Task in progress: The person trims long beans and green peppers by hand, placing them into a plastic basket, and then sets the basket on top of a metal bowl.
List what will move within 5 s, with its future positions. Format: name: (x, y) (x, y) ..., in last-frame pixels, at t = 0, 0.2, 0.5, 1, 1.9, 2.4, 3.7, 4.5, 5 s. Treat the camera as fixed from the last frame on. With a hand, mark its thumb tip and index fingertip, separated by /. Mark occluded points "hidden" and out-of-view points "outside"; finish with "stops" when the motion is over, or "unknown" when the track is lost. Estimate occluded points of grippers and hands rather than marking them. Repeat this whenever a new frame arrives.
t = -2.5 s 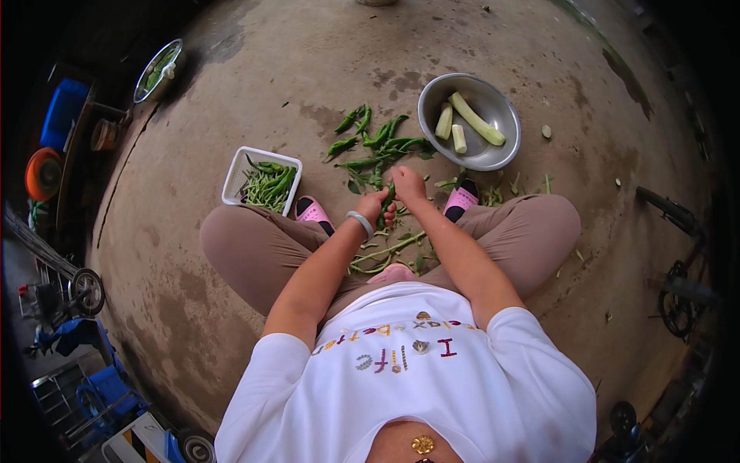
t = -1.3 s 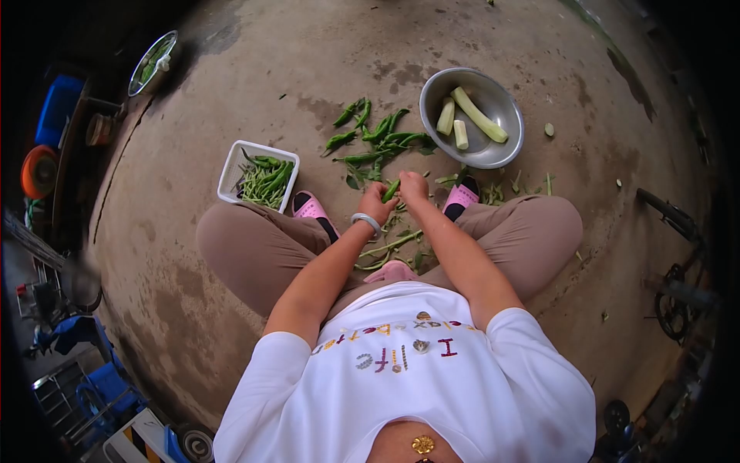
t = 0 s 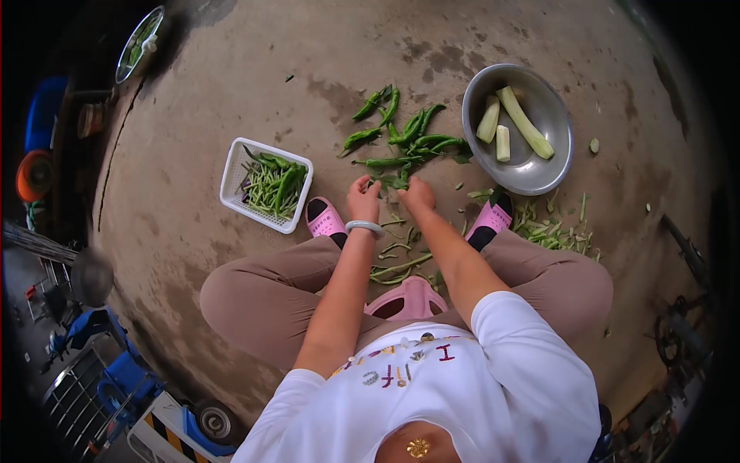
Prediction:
short green pepper: (404, 176) (410, 173) (415, 191) (405, 202) (377, 190) (297, 185) stops
long green pepper: (379, 162) (379, 162) (379, 162) (379, 162) (379, 162) (379, 162) (402, 198) (393, 190) (398, 191)
left hand: (375, 183)/(365, 176) (383, 185)/(381, 181) (395, 194)/(395, 192) (407, 212)/(407, 199) (371, 190)/(379, 186) (334, 186)/(328, 182) (394, 199)/(403, 203) (410, 206)/(409, 196) (418, 209)/(416, 198)
right hand: (402, 191)/(414, 184) (408, 192)/(414, 190) (420, 211)/(422, 203) (414, 232)/(410, 232) (405, 242)/(413, 240) (404, 196)/(404, 191) (430, 270)/(423, 262) (438, 209)/(437, 211) (441, 192)/(441, 192)

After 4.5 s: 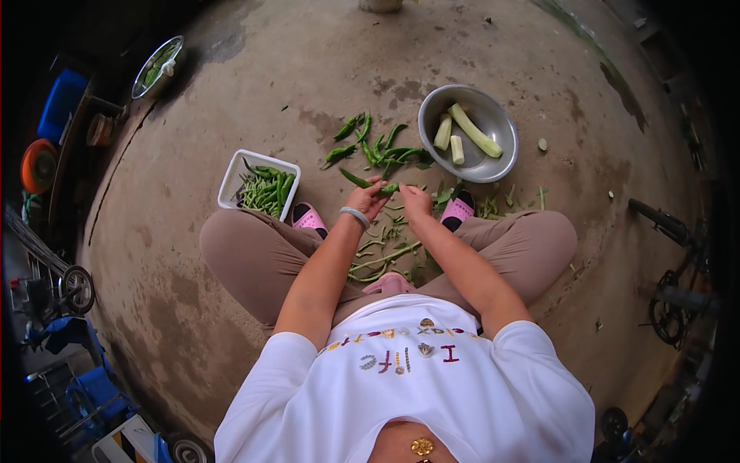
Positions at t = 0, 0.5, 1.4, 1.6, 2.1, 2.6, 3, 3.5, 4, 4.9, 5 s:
long green pepper: (365, 183) (370, 183) (368, 185) (369, 185) (369, 183) (285, 175) (276, 167) stops
dark green pepper: hidden hidden (381, 173) (381, 173) (381, 173) (381, 173) (381, 173) (381, 173) (383, 165) (382, 196) (381, 195)
left hand: (378, 182)/(378, 178) (384, 182)/(383, 175) (365, 177)/(368, 184) (367, 176)/(369, 185) (357, 174)/(363, 184) (300, 171)/(304, 173) (340, 180)/(339, 180) (353, 190)/(353, 190) (360, 199)/(360, 200) (380, 188)/(390, 198) (379, 189)/(388, 198)
right hand: (401, 184)/(402, 189) (403, 173)/(403, 175) (391, 186)/(388, 180) (391, 189)/(388, 186) (399, 190)/(395, 193) (396, 211)/(397, 209) (357, 207)/(365, 197) (384, 198)/(388, 194) (374, 199)/(372, 195) (385, 177)/(393, 177) (390, 174)/(397, 173)

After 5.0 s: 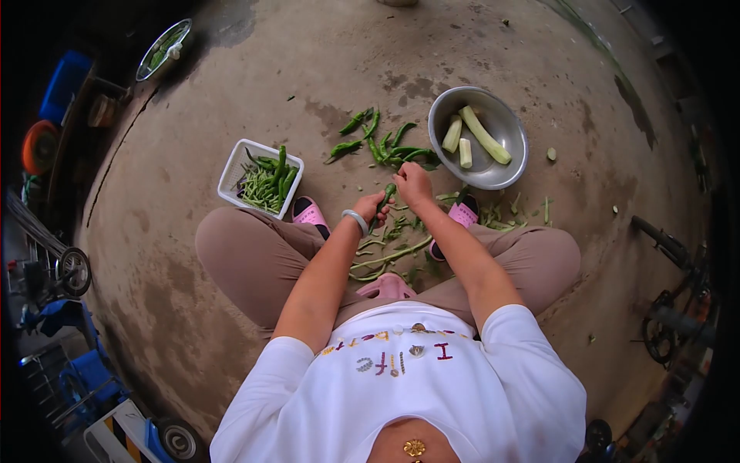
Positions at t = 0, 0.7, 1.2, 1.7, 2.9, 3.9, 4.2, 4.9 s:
dark green pepper: (385, 198) (287, 167) (282, 173) stops
green pepper: hidden (406, 148) (399, 167) (388, 207) (369, 191) (370, 198) stops
left hand: (384, 190)/(393, 201) (291, 171)/(279, 177) (365, 186)/(364, 185) (382, 194)/(367, 200) (359, 178)/(362, 184) (366, 177)/(366, 184) (348, 179)/(356, 184) (358, 181)/(360, 190)
right hand: (396, 176)/(404, 175) (416, 166)/(417, 165) (403, 191)/(403, 188) (392, 206)/(390, 208) (388, 187)/(390, 198) (384, 202)/(380, 198) (383, 198)/(378, 195) (379, 205)/(377, 207)

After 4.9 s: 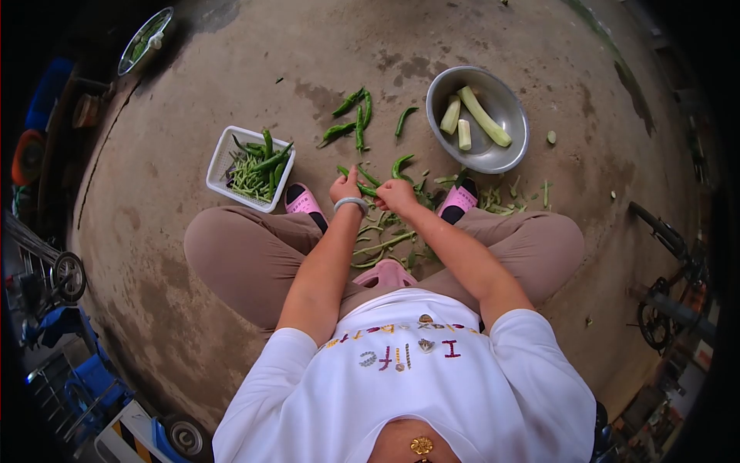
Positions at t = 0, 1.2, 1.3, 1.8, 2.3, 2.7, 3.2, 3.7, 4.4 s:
green pepper: (362, 188) (357, 171) (352, 173) (357, 185) (360, 188) (347, 181) (349, 183) (354, 182) (356, 193)
plump green pepper: (370, 177) (382, 184) (379, 181) (371, 172) (366, 181) (353, 179) (356, 188) (362, 188) (360, 195)
curved light green pepper: (399, 163) (399, 163) (399, 163) (399, 163) (399, 163) (399, 163) (400, 158) (371, 173) (376, 175)
left hand: (354, 167)/(356, 176) (367, 169)/(370, 178) (359, 165)/(364, 174) (355, 161)/(358, 169) (367, 167)/(371, 172) (345, 165)/(347, 169) (361, 175)/(357, 179) (363, 165)/(367, 170) (366, 171)/(371, 177)
right hand: (377, 191)/(375, 194) (382, 178)/(380, 186) (384, 180)/(383, 189) (383, 184)/(388, 189) (374, 196)/(383, 195) (389, 230)/(388, 224) (396, 196)/(399, 188) (383, 185)/(386, 175) (377, 199)/(383, 195)

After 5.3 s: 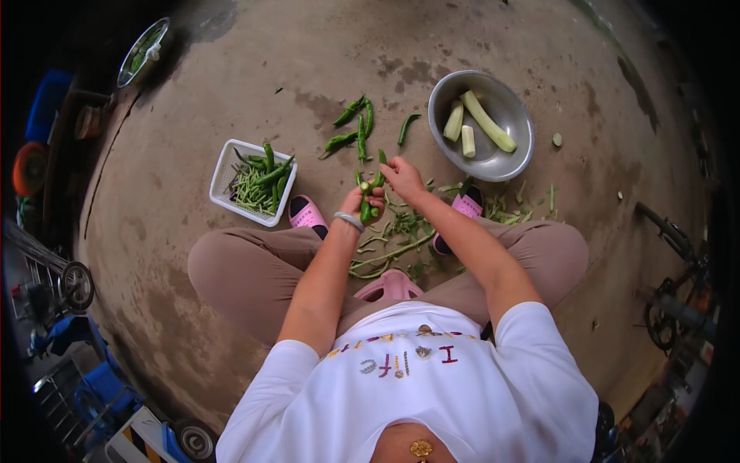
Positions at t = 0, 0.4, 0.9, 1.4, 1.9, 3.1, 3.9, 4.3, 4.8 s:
green pepper: (364, 203) (362, 197) (360, 194) (352, 192) (346, 184) (208, 140) hidden hidden hidden
plump green pepper: (368, 203) (367, 200) (364, 194) (358, 191) (350, 181) (213, 139) hidden hidden hidden
curved light green pepper: (379, 174) (378, 186) (370, 171) (358, 175) (351, 175) (207, 131) hidden hidden hidden
thin dark green pepper: (405, 127) (405, 127) (405, 127) (391, 130) (367, 175) (224, 143) hidden hidden hidden
long bright green pepper: (361, 140) (361, 140) (361, 140) (361, 140) (361, 140) (361, 140) (363, 140) (359, 134) (335, 144)
left hand: (371, 179)/(375, 184) (373, 184)/(370, 189) (372, 185)/(370, 187) (364, 177)/(364, 179) (358, 164)/(358, 168) (220, 122)/(221, 126) (289, 136)/(287, 135) (330, 151)/(330, 153) (335, 135)/(339, 139)
right hand: (382, 167)/(386, 170) (390, 169)/(394, 168) (401, 148)/(407, 151) (388, 148)/(388, 152) (381, 192)/(389, 199) (395, 212)/(399, 209) (353, 158)/(356, 166) (351, 155)/(352, 162) (346, 165)/(347, 175)

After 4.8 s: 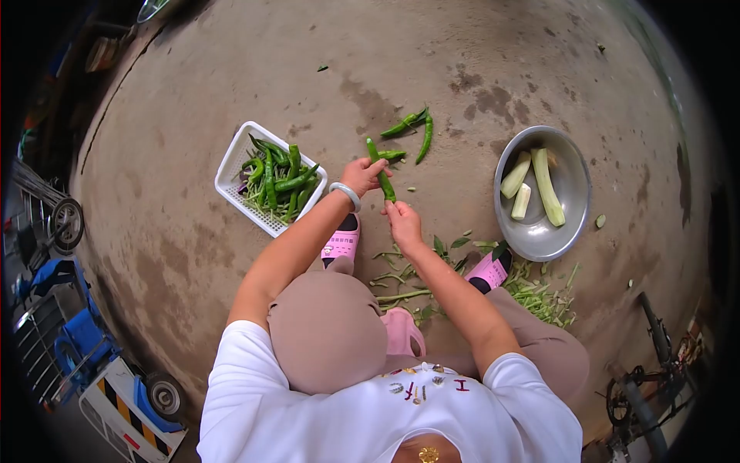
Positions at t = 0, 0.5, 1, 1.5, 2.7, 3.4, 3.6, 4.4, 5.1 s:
long bright green pepper: (380, 170) (376, 178) (365, 168) (375, 159) (365, 169) (369, 161) (370, 165) (364, 171) (368, 155)
left hand: (384, 161)/(387, 165) (379, 162)/(385, 168) (366, 154)/(364, 161) (378, 152)/(376, 153) (371, 152)/(359, 162) (381, 153)/(365, 160) (377, 151)/(362, 158) (369, 154)/(356, 164) (379, 147)/(362, 153)
right hand: (388, 203)/(385, 214) (380, 209)/(385, 212) (378, 194)/(378, 193) (387, 194)/(387, 187) (388, 193)/(385, 189) (385, 193)/(384, 189) (391, 195)/(388, 188) (383, 196)/(381, 190) (389, 189)/(386, 186)

